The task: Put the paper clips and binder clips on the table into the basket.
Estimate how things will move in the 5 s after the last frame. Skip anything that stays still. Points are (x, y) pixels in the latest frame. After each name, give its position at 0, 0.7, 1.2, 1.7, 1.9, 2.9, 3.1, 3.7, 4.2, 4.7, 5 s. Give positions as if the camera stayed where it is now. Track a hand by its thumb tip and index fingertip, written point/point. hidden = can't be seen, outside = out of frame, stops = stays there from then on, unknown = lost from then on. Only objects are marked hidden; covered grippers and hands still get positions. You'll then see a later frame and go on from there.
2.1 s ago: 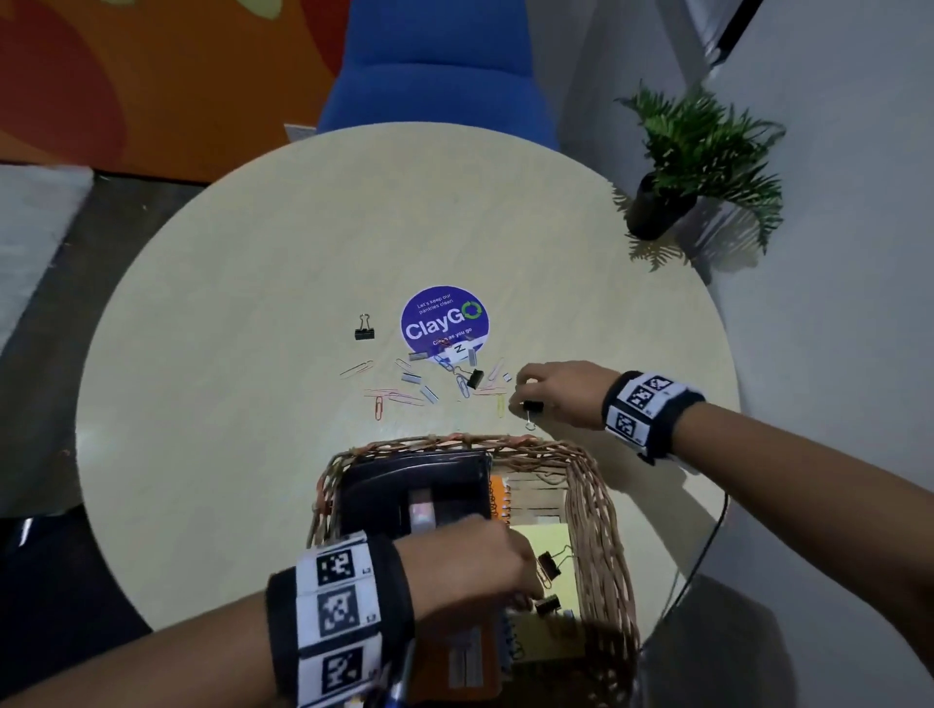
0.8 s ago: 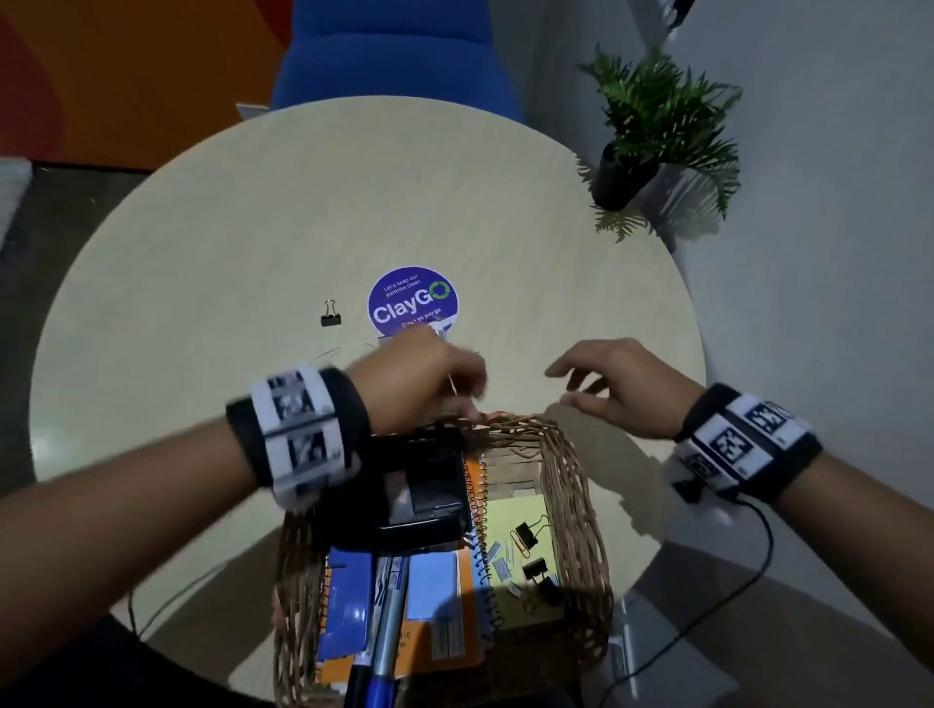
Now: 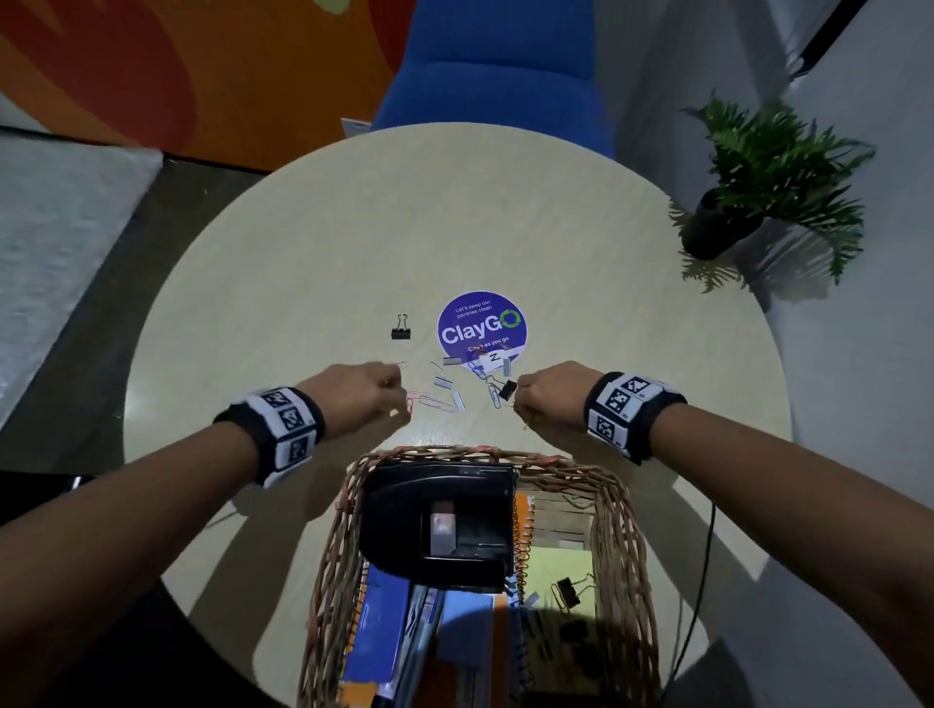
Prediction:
black binder clip: (400, 330) (400, 330) (400, 330) (400, 330) (400, 330) (400, 330) (400, 330) (400, 330) (404, 336) (371, 367) (351, 386)
black binder clip: (506, 390) (506, 390) (506, 390) (507, 388) (517, 418) (589, 631) (589, 631) (589, 631) hidden hidden hidden
pale pink paper clip: (389, 367) (389, 367) (389, 367) (389, 367) (394, 365) (536, 576) hidden hidden hidden hidden hidden
left hand: (396, 419)/(406, 409) (411, 403)/(406, 404) (544, 604)/(548, 605) (364, 355)/(363, 349) (389, 373)/(384, 364) (534, 586)/(538, 577) (554, 617)/(568, 603) (363, 347)/(369, 335) (408, 354)/(410, 337) (400, 338)/(392, 331) (351, 365)/(341, 363)
right hand: (526, 410)/(529, 408) (591, 628)/(600, 644) (618, 515)/(606, 506) (516, 402)/(514, 386) (507, 406)/(508, 394) (631, 603)/(615, 552) (676, 560)/(665, 520) (596, 404)/(578, 389) (540, 390)/(536, 392) (562, 391)/(562, 400) (592, 531)/(581, 529)

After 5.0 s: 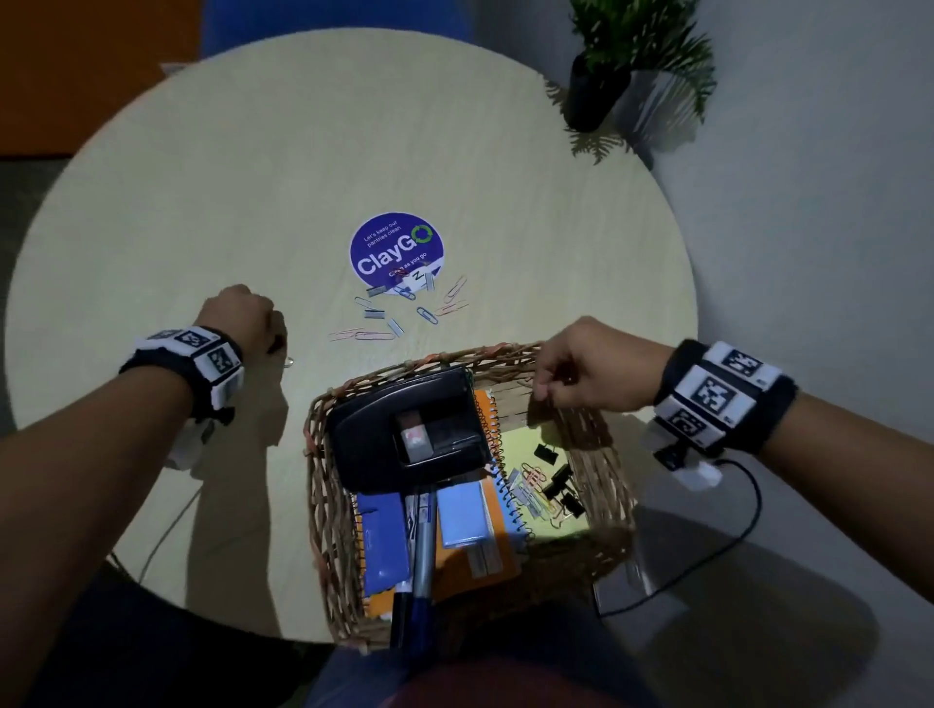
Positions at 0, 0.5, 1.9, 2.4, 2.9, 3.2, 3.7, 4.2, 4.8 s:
black binder clip: (279, 347) (289, 360) (544, 508) stops
pink paper clip: (343, 336) (343, 336) (340, 334) (326, 313) hidden hidden hidden hidden hidden
pink paper clip: (374, 336) (374, 336) (374, 336) (374, 336) (374, 336) (376, 334) (380, 332) (414, 307) hidden
pink paper clip: (452, 308) (452, 308) (452, 308) (452, 308) (452, 308) (462, 295) (544, 406) hidden hidden
left hand: (271, 324)/(259, 326) (277, 372)/(287, 368) (330, 340)/(332, 332) (327, 317)/(324, 314) (504, 430)/(513, 432) (363, 315)/(370, 311) (369, 324)/(364, 338) (417, 325)/(422, 316) (480, 406)/(494, 409)
right hand: (548, 394)/(538, 396) (572, 420)/(541, 393) (544, 361)/(548, 364) (546, 366)/(549, 367) (460, 285)/(459, 284) (473, 291)/(477, 290) (560, 398)/(550, 402) (556, 374)/(529, 387) (514, 288)/(498, 287)

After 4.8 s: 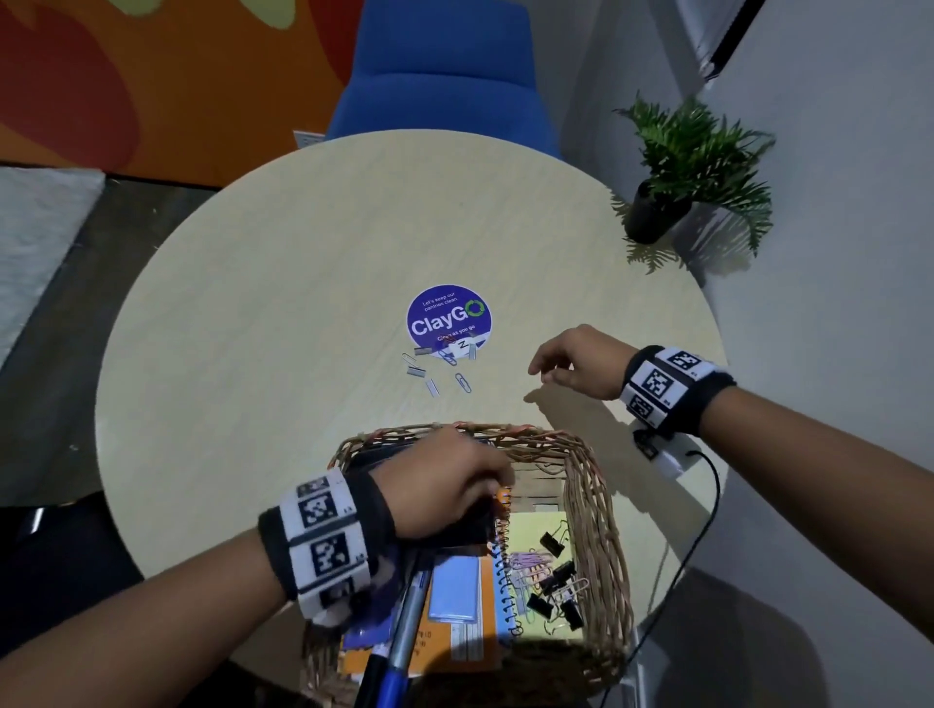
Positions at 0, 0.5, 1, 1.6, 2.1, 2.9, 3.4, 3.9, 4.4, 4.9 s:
blue paper clip: (463, 382) (463, 382) (463, 382) (463, 382) (463, 382) (506, 380) hidden hidden hidden hidden
blue paper clip: (448, 358) (448, 358) (448, 358) (448, 358) (448, 358) (448, 358) (448, 358) (448, 358) (444, 353) (470, 351)
left hand: (494, 483)/(507, 489) (405, 348)/(401, 347) (401, 359)/(401, 356) (403, 333)/(400, 337) (499, 492)/(513, 483) (419, 366)/(410, 372) (477, 436)/(482, 438) (495, 467)/(515, 460) (419, 361)/(414, 348) (451, 362)/(451, 361)
right hand: (548, 375)/(534, 371) (476, 359)/(473, 359) (508, 359)/(504, 359) (583, 568)/(558, 548) (488, 377)/(481, 375) (517, 378)/(516, 381) (578, 514)/(558, 511) (559, 422)/(541, 415) (456, 352)/(463, 347) (480, 346)/(489, 347)

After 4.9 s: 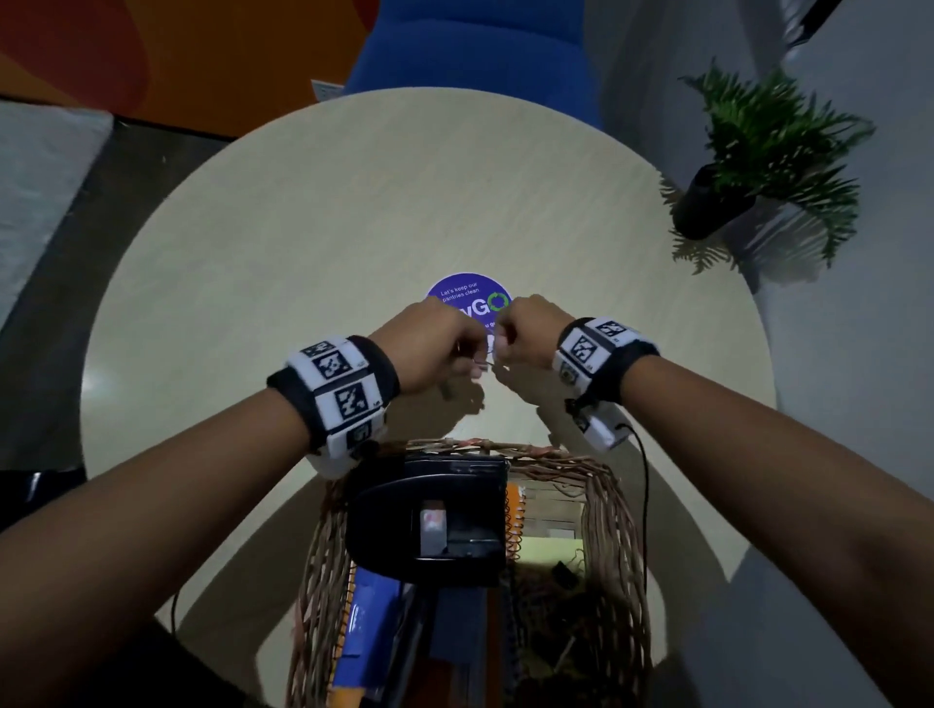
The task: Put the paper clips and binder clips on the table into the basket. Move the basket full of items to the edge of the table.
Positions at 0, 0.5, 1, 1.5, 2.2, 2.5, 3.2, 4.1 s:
wicker basket of stationery: (473, 584) (473, 584) (473, 584) (473, 584) (473, 584) (473, 584) (473, 579) (438, 516)
light blue paper clip: (446, 389) (446, 389) (449, 379) (451, 370) hidden hidden hidden hidden
blue paper clip: (492, 355) (572, 462) hidden hidden hidden hidden hidden hidden
left hand: (471, 372)/(470, 370) (542, 581)/(562, 559) (436, 369)/(449, 366) (435, 387)/(435, 388) (519, 468)/(525, 463) (544, 576)/(572, 567) (304, 665)/(341, 591) (270, 467)/(294, 485)
right hand: (503, 349)/(513, 352) (584, 461)/(569, 466) (551, 421)/(537, 418) (468, 350)/(474, 334) (549, 406)/(538, 403) (593, 510)/(578, 511) (609, 668)/(622, 625) (596, 510)/(585, 517)

